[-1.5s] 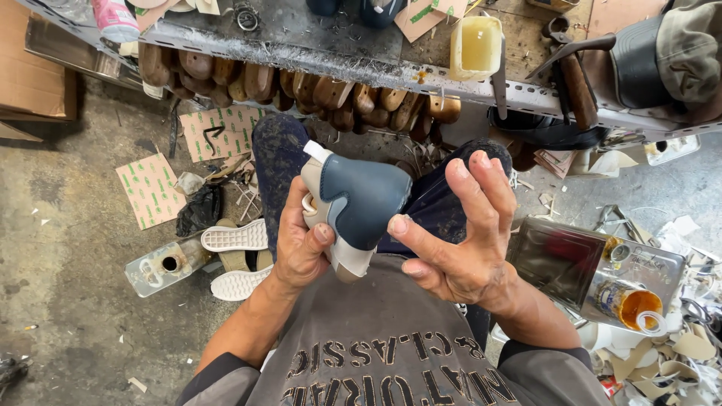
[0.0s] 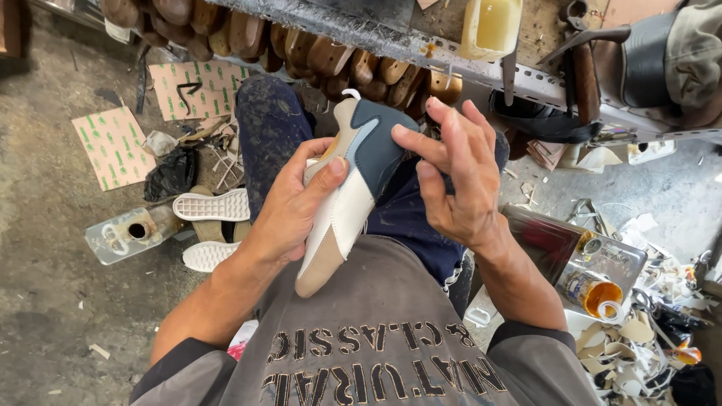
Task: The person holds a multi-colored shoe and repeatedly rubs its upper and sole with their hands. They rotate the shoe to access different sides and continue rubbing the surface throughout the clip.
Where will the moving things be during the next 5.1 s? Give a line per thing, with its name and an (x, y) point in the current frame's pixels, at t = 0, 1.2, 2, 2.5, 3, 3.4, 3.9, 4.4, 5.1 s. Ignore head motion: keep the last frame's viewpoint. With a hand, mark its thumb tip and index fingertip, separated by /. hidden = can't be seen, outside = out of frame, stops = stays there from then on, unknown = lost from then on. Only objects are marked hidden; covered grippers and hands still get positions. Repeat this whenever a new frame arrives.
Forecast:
navy, white and beige shoe: (350, 194) (320, 150) (379, 198) (387, 212) (386, 209) (382, 201) (380, 196) (375, 184) (372, 191)
left hand: (340, 160)/(344, 145) (288, 141)/(326, 119) (355, 190)/(399, 174) (366, 213)/(390, 172) (359, 218)/(381, 171) (352, 216)/(376, 168) (351, 210)/(372, 167) (347, 204)/(359, 144) (345, 205)/(361, 152)
right hand: (426, 160)/(449, 121) (468, 69)/(495, 18) (410, 248)/(411, 180) (425, 267)/(410, 214) (436, 283)/(418, 225) (421, 280)/(404, 225) (404, 292)/(389, 239) (400, 303)/(381, 253) (406, 275)/(388, 223)

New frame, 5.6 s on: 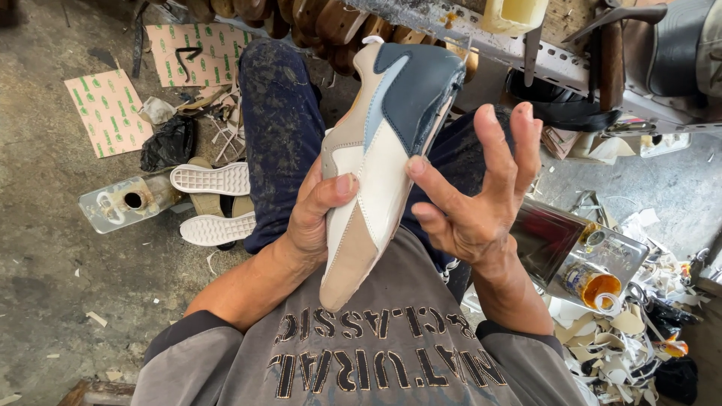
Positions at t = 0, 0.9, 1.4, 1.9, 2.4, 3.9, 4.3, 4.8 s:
navy, white and beige shoe: (380, 169) (370, 167) (350, 150) (363, 143) (361, 158) (366, 114) (373, 139) (386, 145)
left hand: (353, 181)/(374, 121) (338, 163)/(379, 138) (316, 145)/(355, 131) (336, 154)/(366, 115) (330, 170)/(353, 134) (336, 129)/(377, 97) (352, 166)/(375, 111) (361, 191)/(378, 128)
right hand: (422, 216)/(410, 164) (414, 196)/(408, 132) (491, 46)/outside (398, 175)/(391, 124) (421, 139)/(429, 77) (426, 224)/(430, 163) (386, 287)/(372, 257) (411, 271)/(400, 225)

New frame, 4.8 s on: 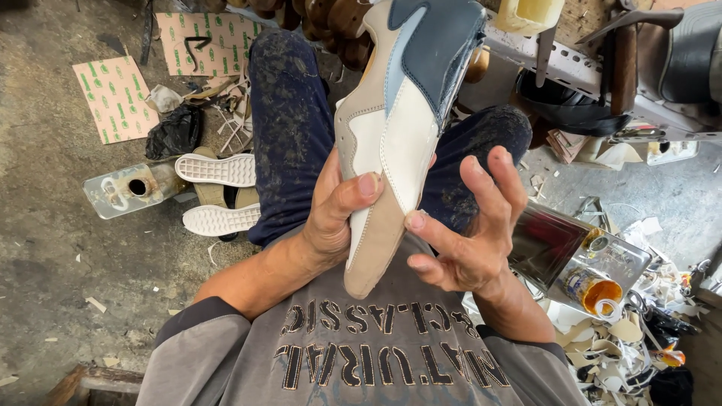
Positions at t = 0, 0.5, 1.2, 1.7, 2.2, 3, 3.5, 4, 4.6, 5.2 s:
navy, white and beige shoe: (400, 138) (394, 133) (389, 135) (385, 131) (382, 137) (373, 135) (369, 122) (385, 151) (388, 176) (392, 178)
left hand: (375, 182)/(393, 121) (373, 168)/(389, 117) (373, 146)/(385, 105) (373, 137)/(379, 101) (374, 134)/(371, 97) (371, 120)/(363, 97) (369, 103)/(357, 83) (384, 120)/(374, 115) (389, 138)/(381, 148) (390, 136)/(377, 150)
right hand: (420, 265)/(410, 219) (399, 277)/(402, 234) (414, 268)/(399, 223) (404, 283)/(388, 255) (414, 272)/(400, 231) (507, 61)/(548, 12) (529, 35)/outside (399, 264)/(410, 214) (422, 257)/(422, 222) (411, 260)/(412, 229)

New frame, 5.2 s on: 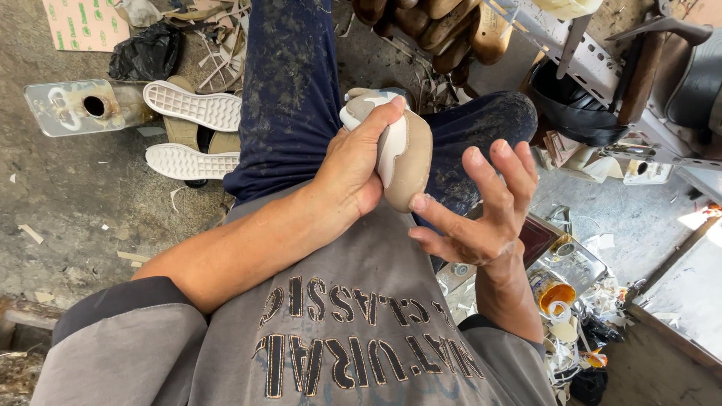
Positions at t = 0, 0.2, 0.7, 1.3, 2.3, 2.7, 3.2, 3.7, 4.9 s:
navy, white and beige shoe: (397, 147) (395, 149) (394, 148) (387, 147) (389, 145) (385, 145) (376, 134) (373, 89) (387, 119)
left hand: (408, 97)/(384, 113) (403, 100)/(387, 115) (397, 102)/(394, 118) (389, 102)/(388, 118) (397, 97)/(375, 109) (393, 96)/(371, 106) (384, 89)/(368, 93) (342, 65)/(380, 72) (351, 95)/(401, 102)
right hand: (406, 236)/(413, 204) (418, 240)/(421, 201) (411, 233)/(409, 191) (412, 225)/(412, 193) (405, 258)/(407, 213) (409, 260)/(406, 210) (411, 231)/(405, 177) (547, 25)/outside (469, 101)/(475, 30)

